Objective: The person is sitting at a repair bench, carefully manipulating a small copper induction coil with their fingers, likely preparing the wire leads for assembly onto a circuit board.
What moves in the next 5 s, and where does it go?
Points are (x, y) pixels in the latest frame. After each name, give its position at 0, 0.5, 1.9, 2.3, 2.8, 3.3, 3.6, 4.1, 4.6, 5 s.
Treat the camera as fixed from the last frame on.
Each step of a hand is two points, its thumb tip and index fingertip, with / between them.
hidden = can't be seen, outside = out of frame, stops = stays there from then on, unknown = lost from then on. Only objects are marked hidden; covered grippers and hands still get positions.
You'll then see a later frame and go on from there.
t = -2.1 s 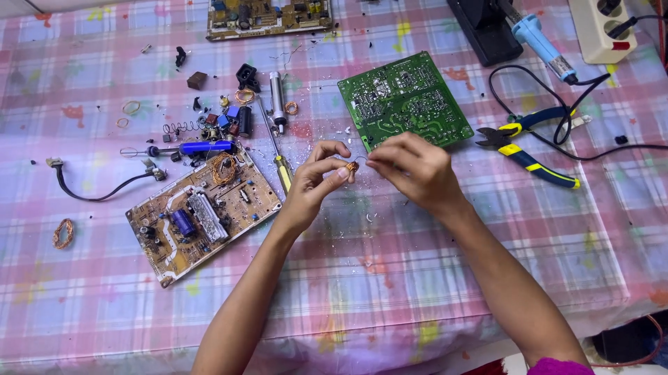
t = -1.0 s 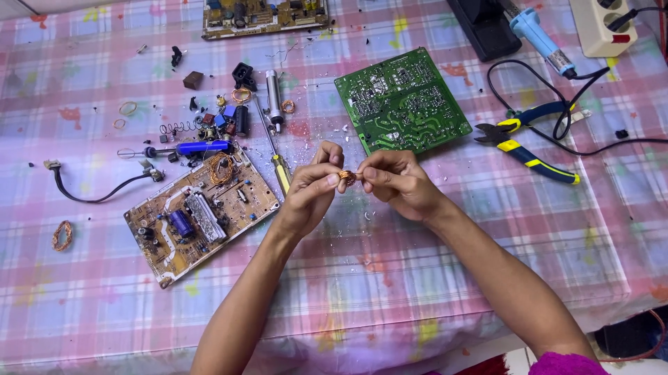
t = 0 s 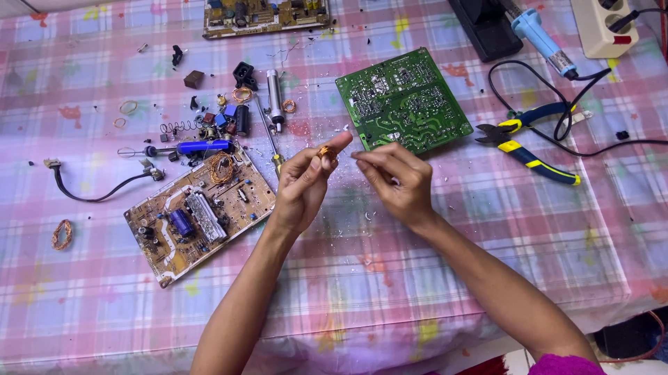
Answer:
small copper wire coil: (325, 151) (324, 146) (342, 168) (356, 175) (363, 181) (339, 167) (328, 160) (348, 171) (332, 160) (329, 153)
left hand: (321, 158)/(330, 167) (319, 153)/(329, 159) (347, 170)/(340, 170) (359, 183)/(353, 186) (360, 186)/(363, 194) (332, 168)/(337, 184) (319, 163)/(321, 181) (343, 175)/(346, 187) (321, 160)/(331, 177) (321, 157)/(334, 171)
right hand: (359, 160)/(355, 154) (350, 171)/(343, 168) (356, 176)/(355, 176) (361, 168)/(358, 166) (368, 160)/(365, 162) (374, 165)/(367, 159) (364, 165)/(361, 164) (360, 160)/(354, 150) (366, 157)/(359, 151) (357, 163)/(357, 160)

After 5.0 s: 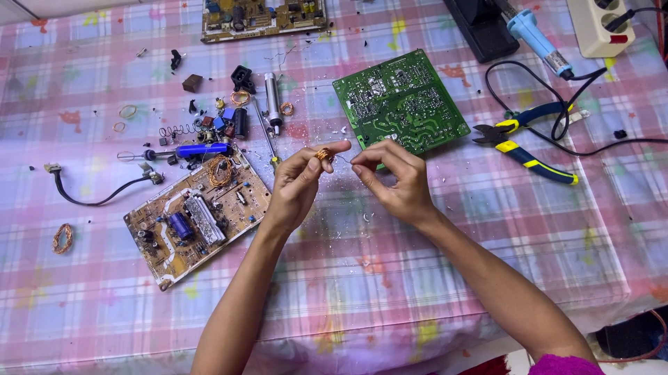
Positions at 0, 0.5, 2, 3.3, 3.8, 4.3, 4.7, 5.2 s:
small copper wire coil: (325, 155) (333, 159) (350, 168) (351, 159) (350, 163) stops
left hand: (317, 160)/(331, 173) (331, 164)/(342, 170) (343, 166)/(347, 183) (356, 170)/(343, 149) (352, 168)/(350, 159) (347, 162)/(347, 157) (340, 163)/(340, 156) (344, 163)/(342, 155)
right hand: (353, 165)/(353, 162) (349, 174)/(347, 173) (358, 163)/(359, 157) (358, 164)/(364, 154) (355, 165)/(355, 156) (353, 164)/(352, 155) (360, 161)/(353, 161) (360, 169)/(352, 173)

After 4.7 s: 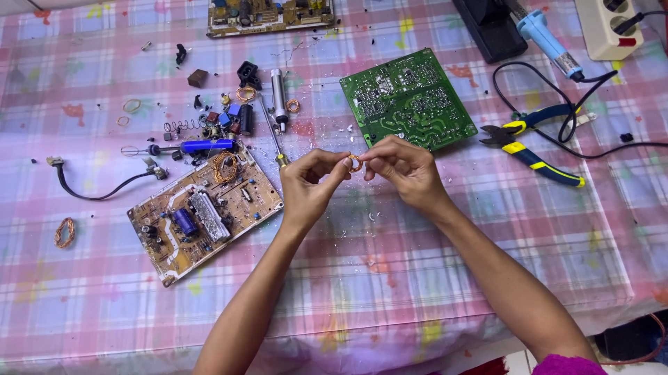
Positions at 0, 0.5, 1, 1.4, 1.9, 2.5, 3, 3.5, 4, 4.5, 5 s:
right hand: (369, 160)/(361, 159) (369, 167)/(361, 171) (362, 178)/(359, 164) (364, 164)/(364, 149) (363, 159)/(361, 154) (367, 159)/(370, 150) (362, 161)/(363, 157) (365, 164)/(364, 157) (368, 161)/(363, 148) (360, 170)/(361, 145) (358, 169)/(363, 152)

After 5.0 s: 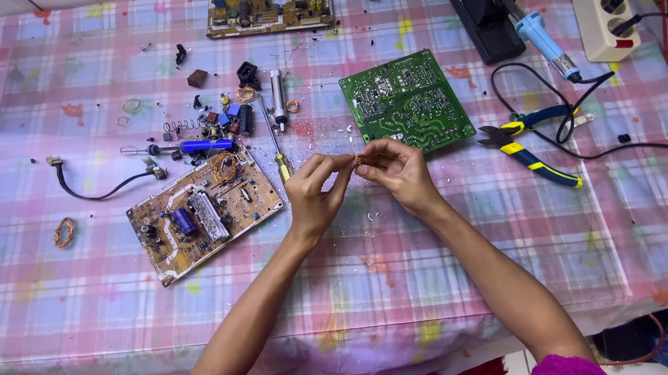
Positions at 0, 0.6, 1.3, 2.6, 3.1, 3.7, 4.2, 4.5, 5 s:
right hand: (357, 169)/(362, 152) (353, 177)/(354, 151) (366, 158)/(356, 153) (368, 164)/(367, 160) (364, 168)/(363, 162) (361, 175)/(362, 153) (361, 179)/(360, 153) (370, 163)/(363, 154) (361, 173)/(363, 155)

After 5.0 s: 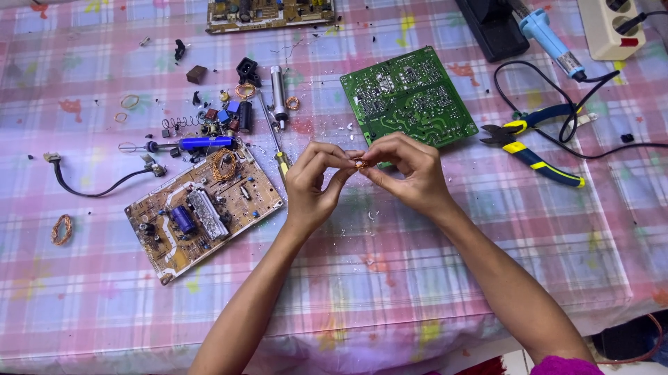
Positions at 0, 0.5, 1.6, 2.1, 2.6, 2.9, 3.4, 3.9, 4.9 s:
left hand: (354, 163)/(353, 164) (358, 165)/(359, 167) (360, 167)/(363, 169) (367, 169)/(369, 162) (358, 162)/(356, 157) (361, 165)/(356, 154) (362, 164)/(358, 154) (358, 165)/(361, 157) (366, 163)/(363, 150)
right hand: (363, 171)/(365, 153) (362, 173)/(360, 149) (372, 152)/(361, 160) (385, 143)/(376, 152) (362, 166)/(362, 147) (362, 164)/(364, 153) (362, 161)/(362, 154) (364, 159)/(360, 156) (373, 155)/(367, 150)

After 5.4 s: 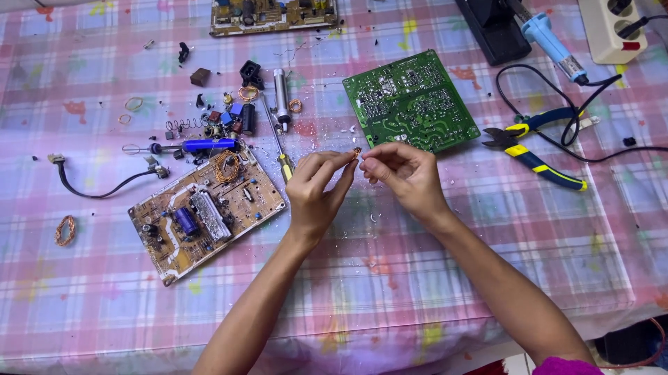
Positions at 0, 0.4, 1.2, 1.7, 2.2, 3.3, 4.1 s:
small copper wire coil: (356, 152) (360, 156) (359, 170) (363, 178) (365, 173) (364, 166) (366, 173)
left hand: (353, 160)/(355, 157) (353, 161)/(356, 155) (360, 166)/(360, 158) stops
right hand: (368, 161)/(365, 155) (366, 170)/(362, 162) (365, 172)/(361, 163) (366, 178)/(366, 175) (368, 176)/(369, 165) (364, 167)/(367, 158) (367, 168)/(364, 163)

